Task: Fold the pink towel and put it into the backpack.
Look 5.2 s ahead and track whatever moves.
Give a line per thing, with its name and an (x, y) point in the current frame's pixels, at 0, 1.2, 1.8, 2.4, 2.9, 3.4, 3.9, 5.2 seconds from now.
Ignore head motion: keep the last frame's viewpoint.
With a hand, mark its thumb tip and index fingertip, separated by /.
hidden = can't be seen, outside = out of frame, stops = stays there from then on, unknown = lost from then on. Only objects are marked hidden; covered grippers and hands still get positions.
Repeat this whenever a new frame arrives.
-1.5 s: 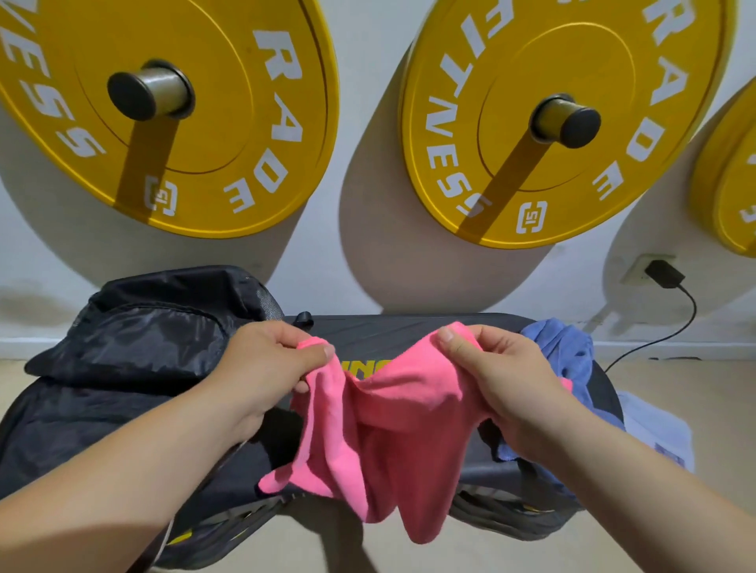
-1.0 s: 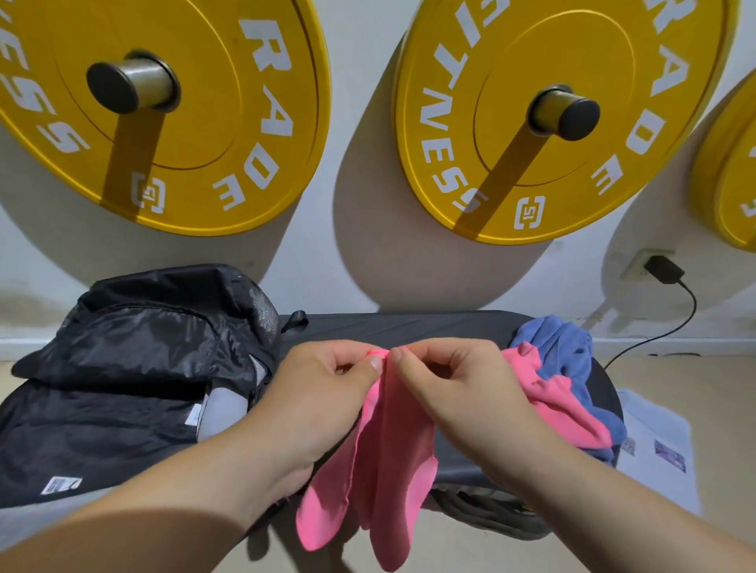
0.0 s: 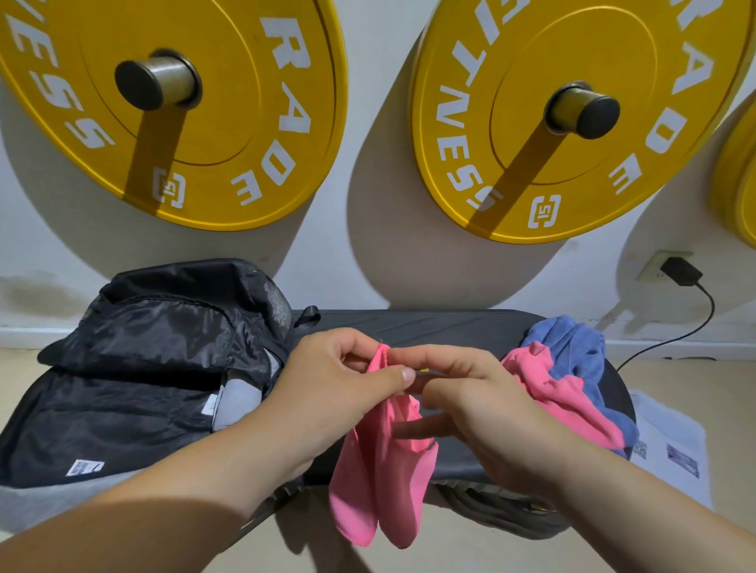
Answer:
pink towel: (384, 455) (369, 395) (371, 396) (400, 391) (331, 366) (322, 401) (299, 422) (380, 390)
left hand: (407, 378)/(399, 365) (293, 300)/(301, 300) (286, 296)/(294, 296) (297, 309)/(305, 311) (296, 305)/(315, 304) (304, 289)/(328, 288) (317, 293)/(337, 289) (269, 309)/(279, 317)
right hand: (423, 401)/(376, 373) (465, 377)/(470, 377) (476, 395)/(479, 385) (506, 335)/(497, 348) (454, 346)/(452, 343) (360, 391)/(333, 381) (327, 426)/(321, 410) (487, 335)/(485, 349)

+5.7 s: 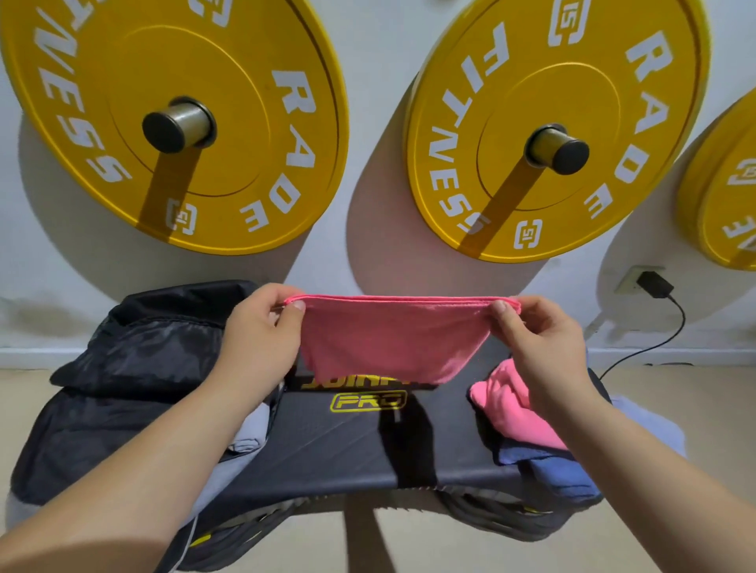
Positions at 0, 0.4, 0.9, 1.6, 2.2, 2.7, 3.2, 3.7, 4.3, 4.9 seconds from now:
pink towel: (393, 337) (378, 409) (377, 453) (375, 441) (388, 425) (397, 400) (392, 413) (387, 404) stops
left hand: (295, 301)/(308, 298) (288, 442)/(292, 455) (289, 451)/(289, 464) (307, 410)/(323, 391) (327, 371)/(333, 364) (383, 398)/(371, 383) (360, 444)/(360, 433) (371, 480)/(371, 467) (359, 445)/(356, 452) (372, 471)/(364, 461)
right hand: (497, 303)/(495, 309) (473, 439)/(477, 447) (468, 451)/(475, 462) (432, 401)/(433, 397) (432, 407)/(438, 407) (444, 424)/(458, 432) (420, 455)/(450, 473) (400, 501)/(403, 462) (411, 443)/(416, 453) (412, 462)/(420, 456)

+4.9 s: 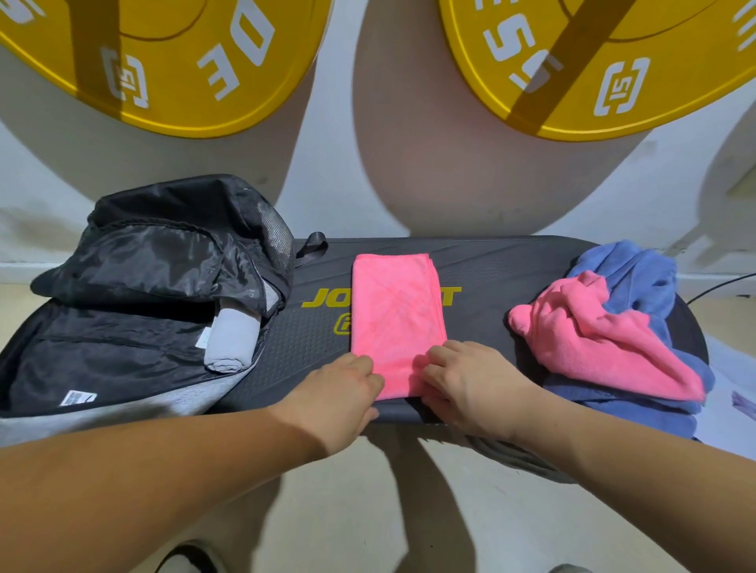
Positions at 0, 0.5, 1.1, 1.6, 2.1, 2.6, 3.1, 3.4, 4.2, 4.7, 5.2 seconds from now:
pink towel: (397, 326) (397, 318) (395, 313) (397, 316) (402, 336) (400, 328) (405, 326) (390, 321) (394, 333) (391, 327) (389, 344)
left hand: (378, 403)/(370, 391) (349, 365)/(353, 369) (346, 388)/(362, 380) (367, 361)/(381, 354) (362, 368)/(371, 371) (377, 378)/(373, 377) (372, 343)/(378, 345) (369, 374)/(380, 366) (367, 347)/(373, 348) (367, 374)/(370, 352) (363, 335)/(372, 337)
right hand: (429, 396)/(440, 389) (440, 357)/(441, 356) (434, 375)/(428, 361) (426, 359)/(422, 350) (426, 369)/(439, 360) (422, 375)/(408, 355) (427, 345)/(434, 341) (421, 349)/(412, 342) (419, 348)/(432, 344) (415, 338)/(420, 338) (413, 355)/(415, 336)

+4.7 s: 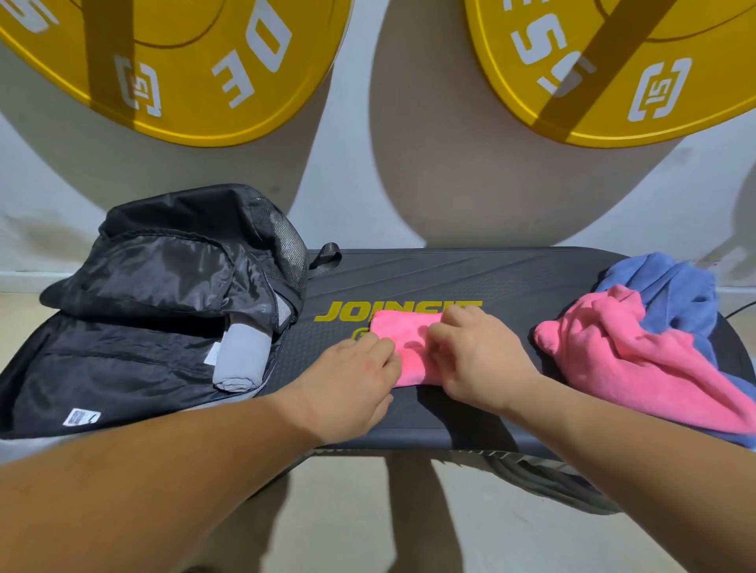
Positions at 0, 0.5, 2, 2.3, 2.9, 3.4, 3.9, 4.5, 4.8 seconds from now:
pink towel: (409, 345) (406, 363) (404, 391) (351, 360) (110, 373) (175, 334) (196, 352) stops
pink towel: (635, 358) (635, 358) (635, 358) (635, 358) (635, 358) (635, 358) (635, 358) (635, 358) outside
black and gray backpack: (159, 321) (159, 321) (159, 321) (159, 321) (153, 334) (170, 334) (185, 338) (171, 317) (171, 317)
left hand: (384, 396)/(386, 372) (379, 353)/(388, 355) (384, 399)/(377, 376) (336, 374)/(339, 342) (96, 384)/(74, 374) (160, 334)/(157, 335) (180, 357)/(181, 345) (489, 325)/(494, 340) (541, 370)/(546, 377)
right hand: (435, 357)/(440, 357) (433, 375)/(434, 354) (421, 382)/(413, 371) (370, 386)/(354, 347) (210, 312)/(220, 282) (202, 277)/(209, 266) (206, 308)/(217, 292) (519, 302)/(524, 300) (647, 336)/(694, 366)

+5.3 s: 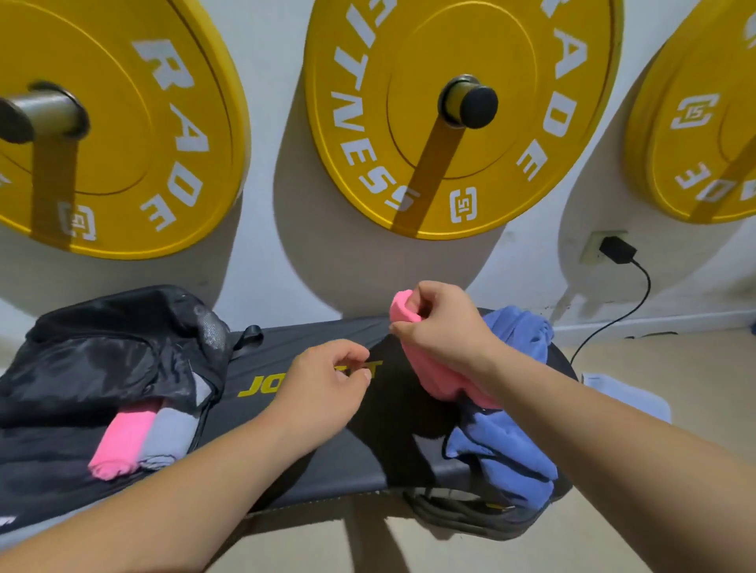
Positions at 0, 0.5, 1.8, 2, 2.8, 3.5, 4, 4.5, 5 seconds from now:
pink towel: (439, 360) (288, 425) (347, 429) (354, 450) (359, 424) (353, 435) (338, 451) stops
left hand: (366, 367)/(372, 350) (188, 367)/(162, 373) (251, 362)/(248, 368) (261, 345)/(270, 389) (175, 395)/(189, 386) (232, 373)/(211, 405) (252, 363)/(254, 364) (245, 359)/(265, 362) (251, 359)/(278, 362)
right hand: (399, 328)/(418, 324) (173, 376)/(219, 318) (255, 368)/(257, 379) (252, 368)/(274, 387) (398, 320)/(408, 338) (340, 365)/(347, 378) (268, 395)/(252, 364) (258, 363)/(265, 370) (263, 350)/(273, 362)

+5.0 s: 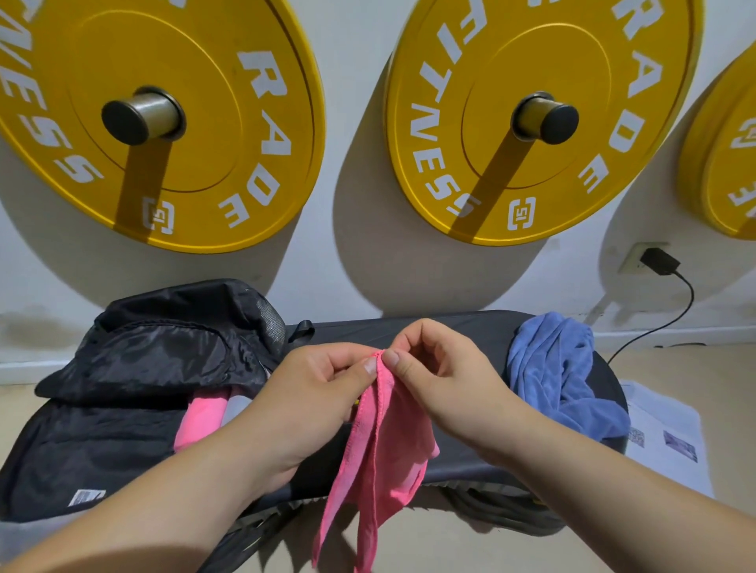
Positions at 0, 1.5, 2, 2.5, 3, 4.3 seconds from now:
pink towel: (384, 449) (352, 419) (361, 418) (373, 376) (386, 464) (392, 378)
left hand: (374, 360)/(402, 364) (262, 323)/(274, 332) (267, 329)/(279, 338) (263, 298)/(276, 305) (290, 373)/(296, 394) (314, 328)/(322, 327)
right hand: (386, 353)/(395, 364) (458, 357)/(444, 351) (479, 358)/(481, 357) (501, 322)/(499, 301) (506, 415)/(501, 418) (460, 320)/(455, 324)

